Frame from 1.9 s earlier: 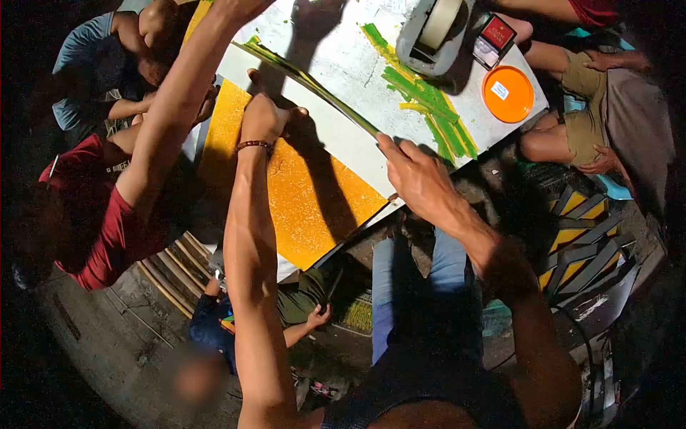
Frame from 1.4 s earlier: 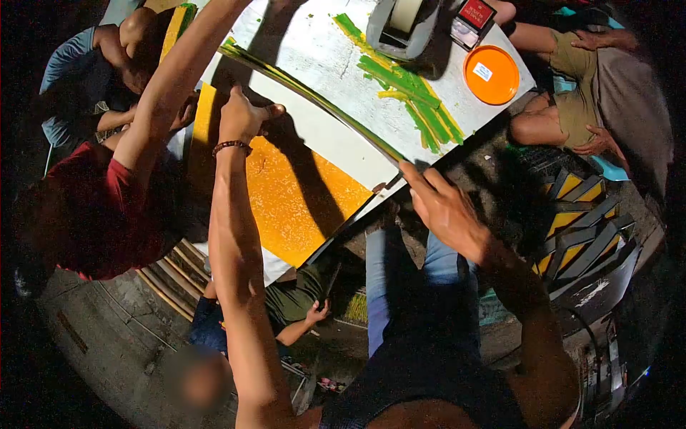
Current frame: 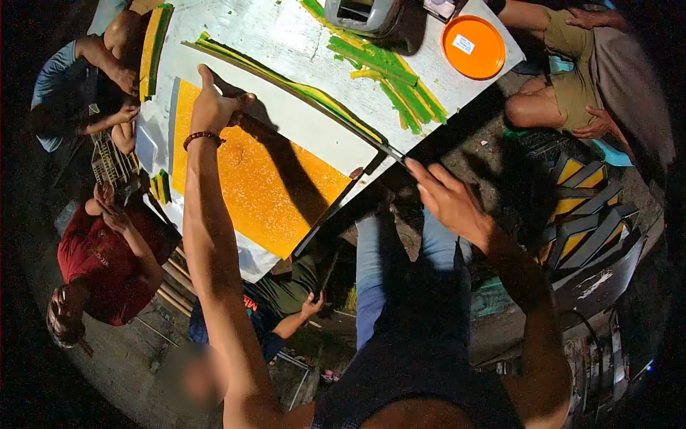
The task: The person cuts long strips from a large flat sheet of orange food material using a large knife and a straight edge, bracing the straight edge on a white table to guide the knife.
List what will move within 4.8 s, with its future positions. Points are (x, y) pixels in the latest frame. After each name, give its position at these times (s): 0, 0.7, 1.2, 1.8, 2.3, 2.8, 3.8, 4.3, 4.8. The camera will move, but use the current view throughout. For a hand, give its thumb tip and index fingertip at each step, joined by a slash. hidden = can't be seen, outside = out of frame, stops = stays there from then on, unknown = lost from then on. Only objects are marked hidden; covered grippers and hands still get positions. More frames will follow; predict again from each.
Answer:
large knife with black handle: (388, 150) (274, 78) (227, 63) (333, 116) (362, 119) (235, 67) (382, 134) (390, 131) (357, 102)
white straight edge board: (285, 110) (265, 102) (270, 105) (278, 100) (280, 99) (269, 102) (279, 100) (277, 102) (255, 115)
long green and yellow trimmed strip: (298, 87) (298, 87) (298, 87) (298, 87) (298, 87) (298, 87) (325, 61) (316, 42) (316, 42)
left hand: (252, 97)/(199, 69) (253, 96)/(197, 67) (253, 95)/(198, 69) (252, 97)/(197, 69) (251, 97)/(197, 66) (254, 95)/(198, 70) (252, 97)/(197, 68) (257, 97)/(202, 74) (252, 124)/(202, 123)
right hand: (426, 195)/(412, 165) (316, 122)/(297, 86) (255, 84)/(246, 61) (373, 160)/(356, 127) (413, 183)/(394, 143) (270, 92)/(261, 69) (422, 186)/(408, 156) (432, 188)/(420, 157) (374, 160)/(386, 136)

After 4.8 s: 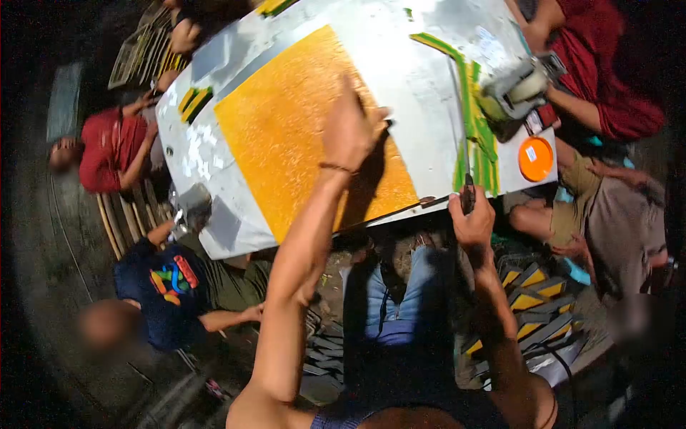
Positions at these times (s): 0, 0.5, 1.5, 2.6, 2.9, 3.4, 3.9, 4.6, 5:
large knife with black handle: (464, 150) (465, 146) (301, 205) (297, 207) (298, 211) (299, 211) (296, 207) (240, 167) (237, 145)
white straight edge board: (394, 105) (378, 106) (248, 177) (255, 173) (250, 178) (250, 177) (245, 183) (247, 183) (250, 179)
left hand: (385, 110)/(341, 73) (401, 104)/(358, 62) (260, 178)/(235, 151) (258, 232)/(259, 220) (281, 261)/(274, 245) (284, 261)/(274, 244) (264, 244)/(246, 227) (265, 209)/(238, 160) (265, 208)/(241, 157)
right hand: (454, 196)/(466, 184) (426, 205)/(448, 203) (289, 244)/(299, 242) (292, 245)/(299, 243) (298, 244)/(305, 246) (300, 243)/(307, 245) (293, 244)/(301, 242) (254, 199)/(253, 177) (248, 167)/(247, 148)

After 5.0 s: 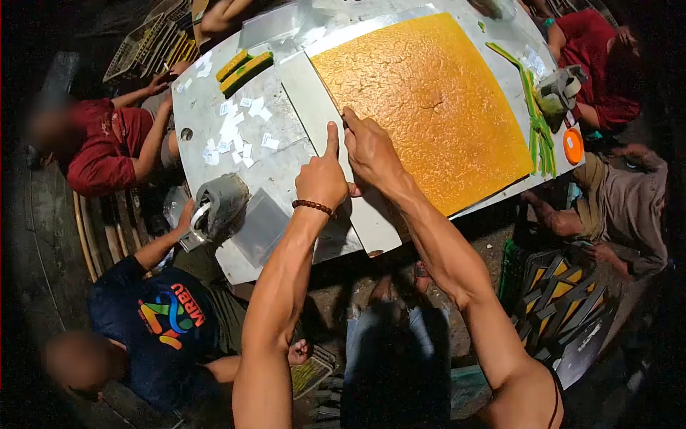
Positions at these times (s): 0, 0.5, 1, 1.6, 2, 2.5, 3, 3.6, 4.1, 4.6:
large knife with black handle: (337, 103) (334, 97) (335, 101) (334, 99) (333, 99) (339, 107) (355, 136) (370, 164) (387, 199) (396, 220)
right hand: (349, 133)/(349, 110) (348, 127)/(345, 106) (346, 130)/(347, 109) (347, 122)/(346, 110) (343, 123)/(348, 116) (354, 138)/(352, 125) (367, 163)/(363, 146) (380, 188)/(379, 176) (394, 226)/(392, 207) (403, 248)/(403, 223)

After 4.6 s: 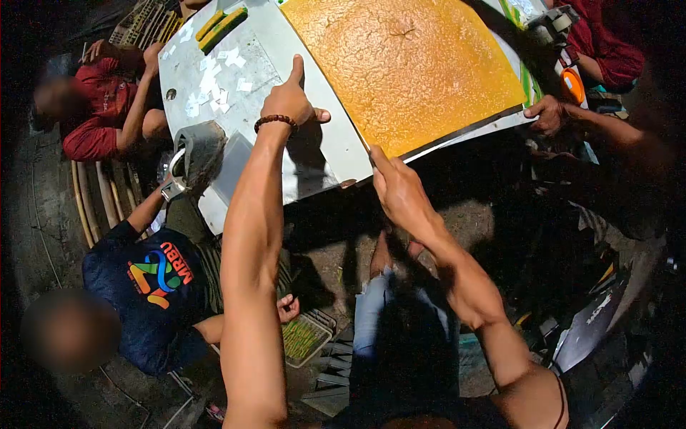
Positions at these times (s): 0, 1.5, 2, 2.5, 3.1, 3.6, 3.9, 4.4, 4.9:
large knife with black handle: (364, 142) (395, 210) (423, 213) (388, 112) (432, 94) (429, 94) (428, 96) (426, 100) (425, 93)
white straight edge board: (312, 88) (316, 90) (313, 86) (306, 83) (336, 63) (338, 65) (340, 68) (340, 72) (339, 64)
left hand: (324, 118)/(296, 57) (327, 118)/(296, 60) (319, 115)/(294, 56) (328, 74)/(283, 48) (360, 57)/(316, 34) (357, 59)/(313, 31) (350, 68)/(321, 37) (340, 65)/(314, 35) (357, 76)/(320, 33)
right hand: (375, 173)/(373, 144) (410, 250)/(409, 226) (425, 265)/(428, 248) (363, 173)/(377, 169) (401, 155)/(416, 153) (402, 154)/(417, 151) stops

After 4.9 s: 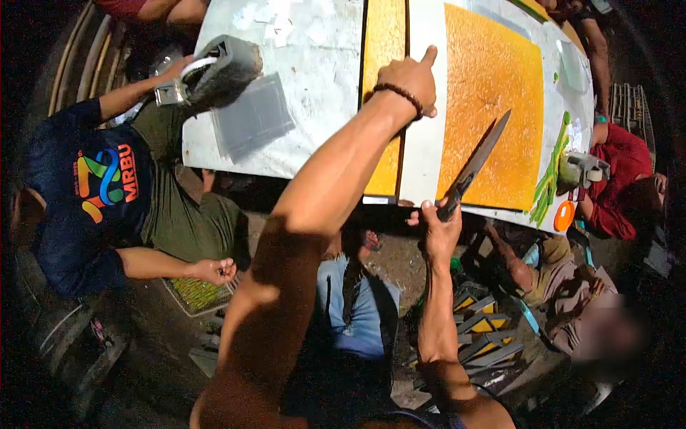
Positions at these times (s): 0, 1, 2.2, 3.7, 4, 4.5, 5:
large knife with black handle: (475, 166) (475, 71) (459, 40) (462, 50) (460, 56) (456, 77) (457, 105)
right hand: (425, 201)/(439, 202) (469, 120)/(480, 97) (457, 68)/(462, 50) (450, 86)/(462, 69) (451, 87)/(461, 70) (450, 105)/(460, 88) (451, 133)/(460, 113)

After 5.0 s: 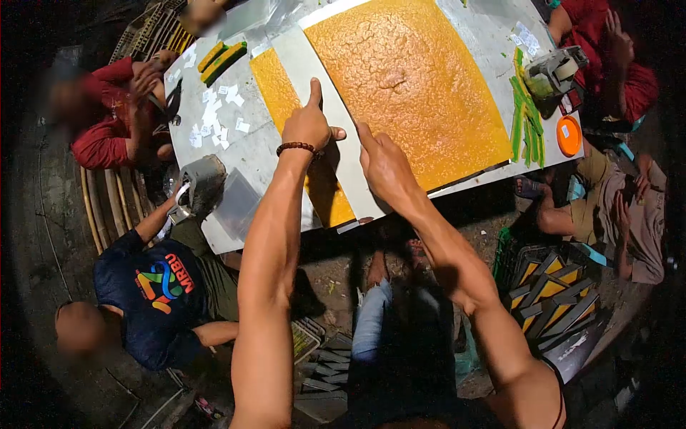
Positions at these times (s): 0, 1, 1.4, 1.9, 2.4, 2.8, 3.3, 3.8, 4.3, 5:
large knife with black handle: (352, 117) (375, 158) (392, 195) (395, 204) (398, 214) (406, 240) (417, 261) (417, 162) (438, 144) (448, 134)
white straight edge board: (331, 124) (331, 127) (331, 124) (334, 120) (333, 120) (333, 121) (332, 126) (334, 121) (349, 104) (363, 101)
left hand: (339, 136)/(312, 79) (340, 133)/(311, 80) (338, 129)/(313, 75) (337, 132)/(312, 78) (340, 132)/(312, 82) (337, 131)/(312, 77) (338, 130)/(312, 77) (346, 130)/(313, 80) (370, 96)/(325, 62) (382, 91)/(340, 64)
right hand: (360, 143)/(360, 120) (383, 191)/(384, 164) (395, 217)/(398, 192) (399, 239)/(403, 213) (407, 252)/(408, 224) (418, 275)/(419, 252) (429, 299)/(436, 279) (406, 226)/(418, 216) (406, 203)/(418, 202) (420, 191)/(432, 187)

